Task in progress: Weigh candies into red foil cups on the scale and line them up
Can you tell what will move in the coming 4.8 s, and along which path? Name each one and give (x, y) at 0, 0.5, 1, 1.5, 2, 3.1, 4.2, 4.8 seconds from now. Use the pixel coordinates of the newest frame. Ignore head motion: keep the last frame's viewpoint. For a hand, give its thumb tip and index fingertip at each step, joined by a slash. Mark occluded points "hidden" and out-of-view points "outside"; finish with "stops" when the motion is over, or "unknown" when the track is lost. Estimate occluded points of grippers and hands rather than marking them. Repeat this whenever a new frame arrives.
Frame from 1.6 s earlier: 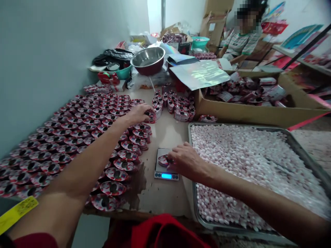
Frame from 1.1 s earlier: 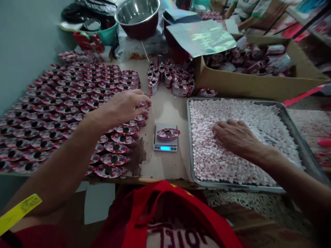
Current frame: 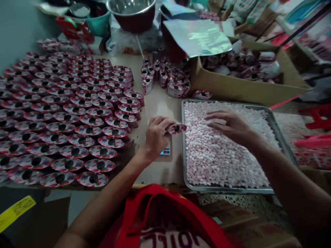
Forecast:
red foil cup: (176, 128) (228, 102) (208, 108) (159, 135) (154, 135) (154, 135) (165, 132) (132, 69)
left hand: (172, 128)/(176, 124) (222, 113)/(221, 115) (202, 111)/(201, 104) (163, 141)/(157, 128) (136, 127)/(129, 108) (147, 134)/(147, 121) (164, 131)/(166, 130) (133, 71)/(135, 63)

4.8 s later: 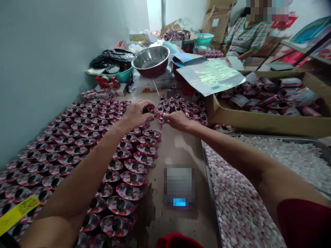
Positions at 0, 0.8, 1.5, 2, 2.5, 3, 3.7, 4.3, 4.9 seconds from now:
red foil cup: (151, 111) (159, 131) (157, 128) stops
red foil cup: (162, 121) (178, 185) (184, 192) (181, 183) (204, 180) (205, 166) (184, 183) (187, 183) (149, 124)
left hand: (153, 115)/(155, 108) (161, 138)/(165, 133) (161, 193)/(162, 178) (181, 192)/(175, 170) (193, 177)/(202, 172) (205, 169)/(204, 158) (190, 191)/(183, 174) (190, 191)/(187, 177) (153, 129)/(147, 118)
right hand: (166, 120)/(164, 120) (184, 187)/(186, 185) (214, 174)/(211, 169) (233, 181)/(224, 170) (217, 169)/(213, 168) (236, 167)/(234, 165) (253, 169)/(247, 163) (214, 181)/(203, 177) (169, 112)/(164, 112)

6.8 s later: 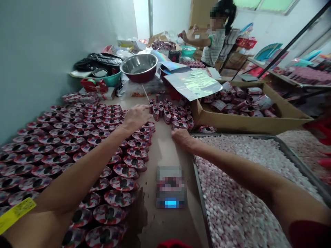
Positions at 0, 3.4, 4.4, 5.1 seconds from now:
red foil cup: (171, 184) (171, 184) (175, 158) (148, 121)
right hand: (176, 136)/(175, 136) (225, 139)/(222, 138) (213, 162)/(211, 158) (159, 143)/(164, 142)

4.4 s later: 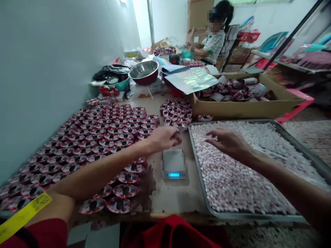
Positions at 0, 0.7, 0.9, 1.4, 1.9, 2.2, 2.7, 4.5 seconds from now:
red foil cup: (175, 137) (154, 115) (155, 112) (154, 112) stops
red foil cup: hidden (160, 125) (165, 151) (174, 155) (174, 155) (174, 155) (196, 133) (171, 153)
left hand: (175, 138)/(175, 135) (157, 114)/(158, 114) (159, 114)/(159, 109) (170, 126)/(173, 121) (172, 146)/(174, 138) (168, 166)/(172, 150) (196, 134)/(200, 130) (172, 156)/(169, 148)
right hand: (206, 139)/(205, 137) (162, 129)/(166, 128) (166, 151)/(172, 152) (219, 154)/(219, 151) (225, 148)/(231, 148) (204, 151)/(208, 149) (214, 130)/(208, 132) (283, 151)/(277, 145)

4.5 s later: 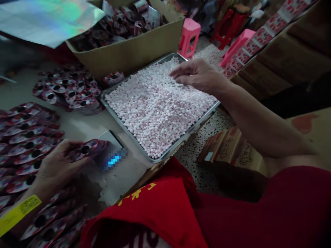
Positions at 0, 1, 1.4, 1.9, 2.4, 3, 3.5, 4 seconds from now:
red foil cup: (88, 149) (74, 157) (74, 157) (72, 157) (64, 160) (76, 156) (84, 152) (84, 152)
left hand: (92, 152)/(83, 146) (56, 167)/(53, 154) (60, 166)/(58, 154) (51, 172)/(50, 161) (54, 171)/(54, 159) (60, 170)/(58, 157) (68, 162)/(66, 151) (69, 162)/(69, 151)
right hand: (173, 81)/(168, 78) (137, 113)/(140, 113) (86, 136)/(96, 131) (81, 151)/(76, 154) (60, 148)/(61, 146) (74, 154)/(67, 157) (124, 124)/(124, 124) (132, 116)/(132, 119)

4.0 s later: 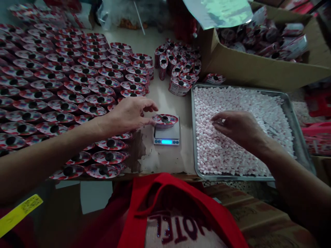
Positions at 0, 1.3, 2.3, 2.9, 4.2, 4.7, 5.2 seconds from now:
red foil cup: (165, 121) (165, 121) (165, 120) (144, 32) (142, 51) (142, 51) hidden
red foil cup: (180, 86) (180, 86) (180, 86) (175, 82) (169, 120) (169, 120) (182, 112)
left hand: (157, 121)/(157, 111) (153, 123)/(155, 112) (165, 128)/(167, 116) (144, 32)/(147, 23) (140, 83)/(142, 71) (155, 126)/(159, 107) (176, 116)/(183, 109)
right hand: (215, 123)/(211, 125) (197, 104)/(200, 102) (181, 104)/(177, 103) (178, 86)/(179, 89) (189, 114)/(192, 110) (182, 112)/(185, 114) (209, 104)/(207, 101)

